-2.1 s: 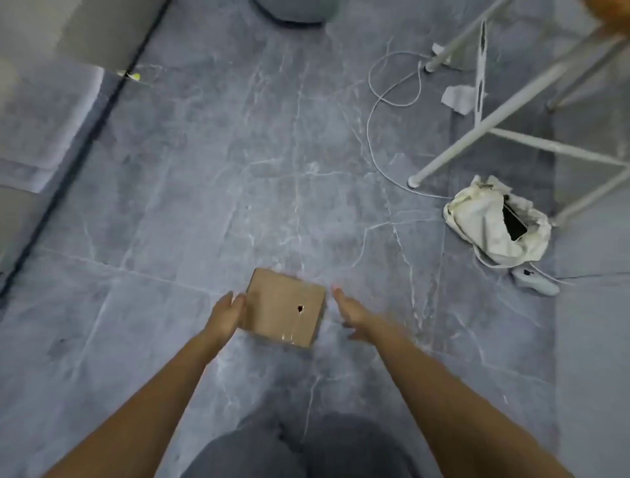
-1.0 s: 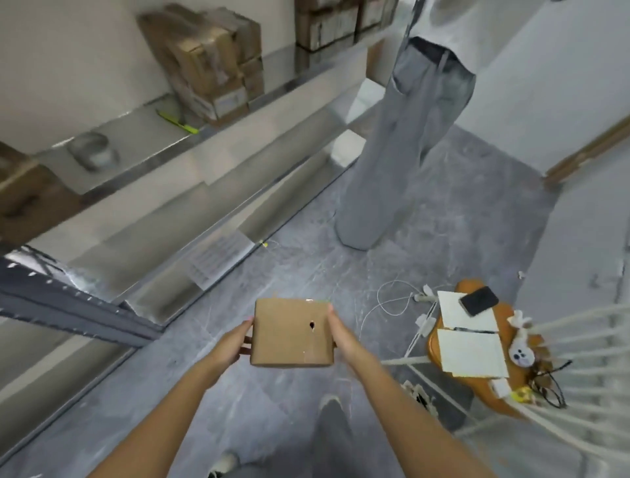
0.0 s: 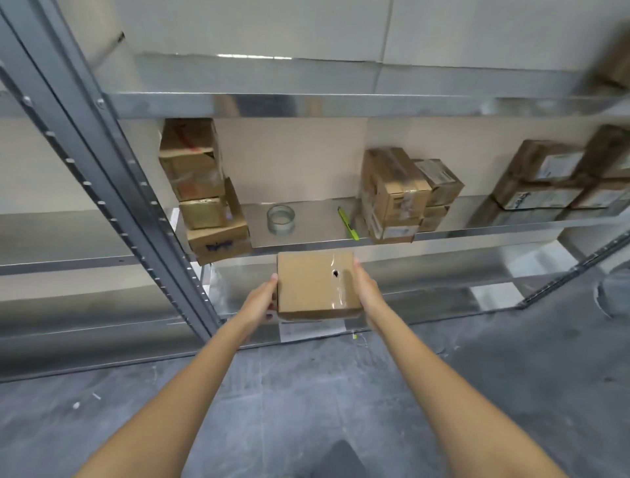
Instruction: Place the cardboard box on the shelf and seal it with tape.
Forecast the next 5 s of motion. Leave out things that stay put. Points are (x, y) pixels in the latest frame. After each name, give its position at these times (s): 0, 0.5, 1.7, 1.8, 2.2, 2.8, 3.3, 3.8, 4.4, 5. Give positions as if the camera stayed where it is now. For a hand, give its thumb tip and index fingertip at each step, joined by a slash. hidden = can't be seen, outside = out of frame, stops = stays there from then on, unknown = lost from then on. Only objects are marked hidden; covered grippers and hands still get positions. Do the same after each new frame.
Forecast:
small cardboard box with a hole: (318, 284) (320, 226) (312, 212) (309, 211) (309, 198) (310, 192) stops
roll of clear tape: (281, 219) (281, 219) (268, 242) (280, 253) (318, 229) (317, 224) (312, 206) (311, 208) (305, 205) (309, 210)
left hand: (275, 274)/(286, 288) (286, 221)/(290, 234) (275, 246)/(275, 240) (279, 254)/(280, 254) (319, 223)/(320, 229) (320, 216)/(320, 220) (309, 190)/(314, 198) (303, 192)/(312, 195) (319, 189)/(295, 196) (321, 211)/(297, 191)
right hand: (353, 252)/(350, 267) (343, 208)/(342, 217) (333, 205)/(340, 208) (329, 204)/(337, 208) (318, 201)/(321, 214) (310, 204)/(316, 214) (305, 188)/(305, 198) (315, 189)/(311, 199) (320, 188)/(312, 203) (320, 196)/(312, 200)

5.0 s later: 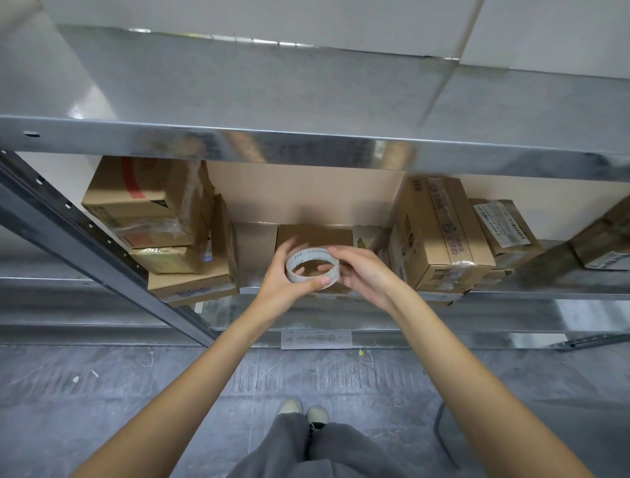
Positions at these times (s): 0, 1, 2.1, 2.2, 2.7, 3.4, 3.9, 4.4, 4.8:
roll of clear tape: (312, 267) (304, 263) (303, 277) (302, 279) (312, 276) (316, 279) stops
left hand: (327, 280)/(299, 239) (275, 245)/(294, 251) (317, 270)/(317, 278) (317, 272)/(316, 279) (327, 278)/(320, 280) (333, 276)/(326, 280) (332, 274)/(325, 281) (333, 271)/(326, 281) (330, 267)/(328, 279)
right hand: (329, 253)/(318, 253) (319, 250)/(315, 253) (321, 270)/(318, 265) (320, 271)/(317, 267) (321, 261)/(321, 256) (318, 266)/(320, 255) (321, 263)/(322, 252) (323, 253)/(328, 250) (325, 243)/(326, 252)

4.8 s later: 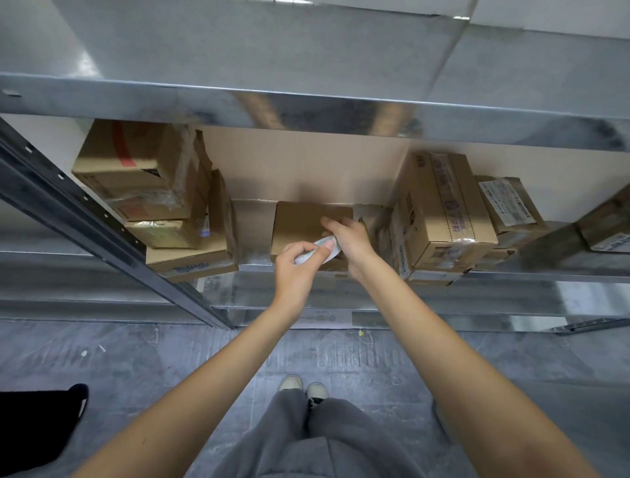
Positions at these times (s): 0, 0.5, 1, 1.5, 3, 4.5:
roll of clear tape: (317, 251) (311, 254) (315, 253) (318, 260) (330, 289) (279, 282)
left hand: (328, 243)/(326, 256) (321, 241)/(320, 247) (322, 247)/(325, 261) (322, 250)/(322, 276) (333, 256)/(339, 274) (296, 242)/(295, 280)
right hand: (324, 219)/(325, 228) (330, 242)/(324, 238) (326, 236)/(320, 240) (329, 234)/(332, 238) (330, 206)/(331, 204) (331, 218)/(332, 217)

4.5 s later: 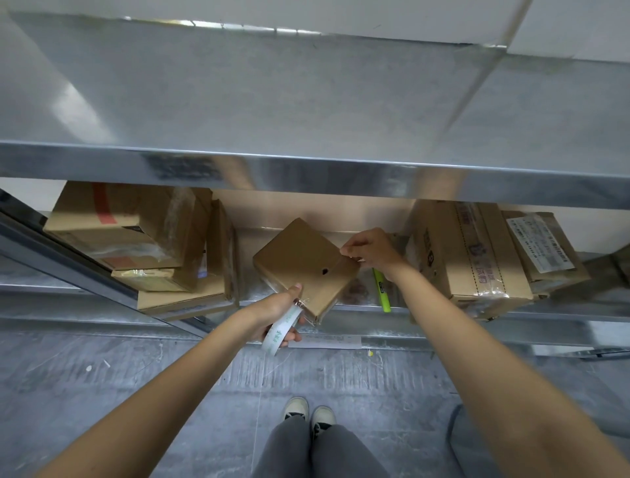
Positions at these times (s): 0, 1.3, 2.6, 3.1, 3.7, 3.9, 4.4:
small cardboard box with a hole: (307, 268) (305, 266) (314, 264) (334, 249) (319, 254) stops
roll of clear tape: (282, 328) (280, 331) (288, 298) (344, 250) (317, 254) (326, 253) (288, 274)
left hand: (301, 283)/(300, 325) (296, 275)/(296, 326) (309, 294)/(284, 270) (328, 256)/(328, 242) (298, 257)/(297, 239) (304, 255)/(315, 245) (270, 284)/(274, 273)
right hand: (340, 253)/(341, 252) (302, 325)/(299, 291) (314, 300)/(362, 263) (354, 268)/(353, 255) (347, 269)/(340, 242) (343, 272)/(340, 258) (309, 290)/(348, 240)

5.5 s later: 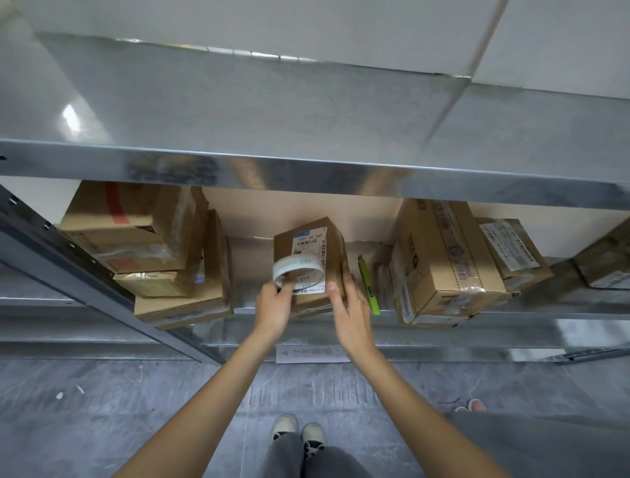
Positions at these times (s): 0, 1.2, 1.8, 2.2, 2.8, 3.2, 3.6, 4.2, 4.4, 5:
small cardboard box with a hole: (311, 264) (311, 267) (320, 271) (323, 269) (323, 268) (326, 261) (332, 266) (332, 268) (331, 268) (330, 260)
roll of clear tape: (298, 271) (296, 278) (280, 288) (282, 281) (268, 297) (289, 273) (329, 265) (295, 276) (288, 289) (305, 294)
left hand: (292, 274)/(298, 281) (278, 282)/(280, 287) (258, 297)/(258, 281) (287, 289)/(290, 291) (268, 301)/(267, 301) (292, 280)/(299, 274) (301, 269)/(305, 260) (273, 284)/(277, 267) (269, 297)/(275, 290) (309, 281)/(288, 262)
right hand: (329, 282)/(341, 263) (293, 312)/(323, 266) (303, 313)/(335, 271) (289, 310)/(327, 273) (293, 304)/(303, 276) (311, 289)/(323, 257) (354, 289)/(358, 267) (339, 290)/(352, 261) (340, 291)/(352, 261) (332, 298)/(340, 263)

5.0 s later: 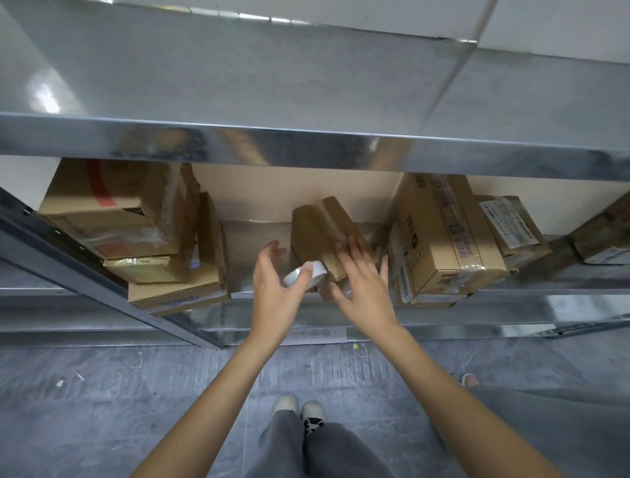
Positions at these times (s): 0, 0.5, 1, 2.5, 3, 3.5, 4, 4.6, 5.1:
roll of clear tape: (304, 276) (328, 293) (328, 305) (324, 319) (327, 320) (326, 321) (326, 320) (316, 329) (319, 326)
green utility knife: (370, 265) (370, 265) (370, 265) (372, 263) (388, 293) (380, 308) (359, 293) (367, 270) (368, 274)
left hand: (308, 263)/(286, 243) (335, 268)/(340, 279) (341, 280)/(345, 285) (340, 284)/(348, 251) (331, 291)/(342, 255) (334, 295)/(342, 257) (337, 292)/(342, 256) (334, 300)/(345, 255) (338, 299)/(348, 253)
right hand: (331, 280)/(338, 244) (346, 277)/(345, 233) (353, 275)/(344, 231) (375, 283)/(372, 260) (392, 299)/(389, 294) (381, 306)/(386, 313) (371, 290)/(386, 313) (370, 289)/(371, 272) (371, 243)/(383, 222)

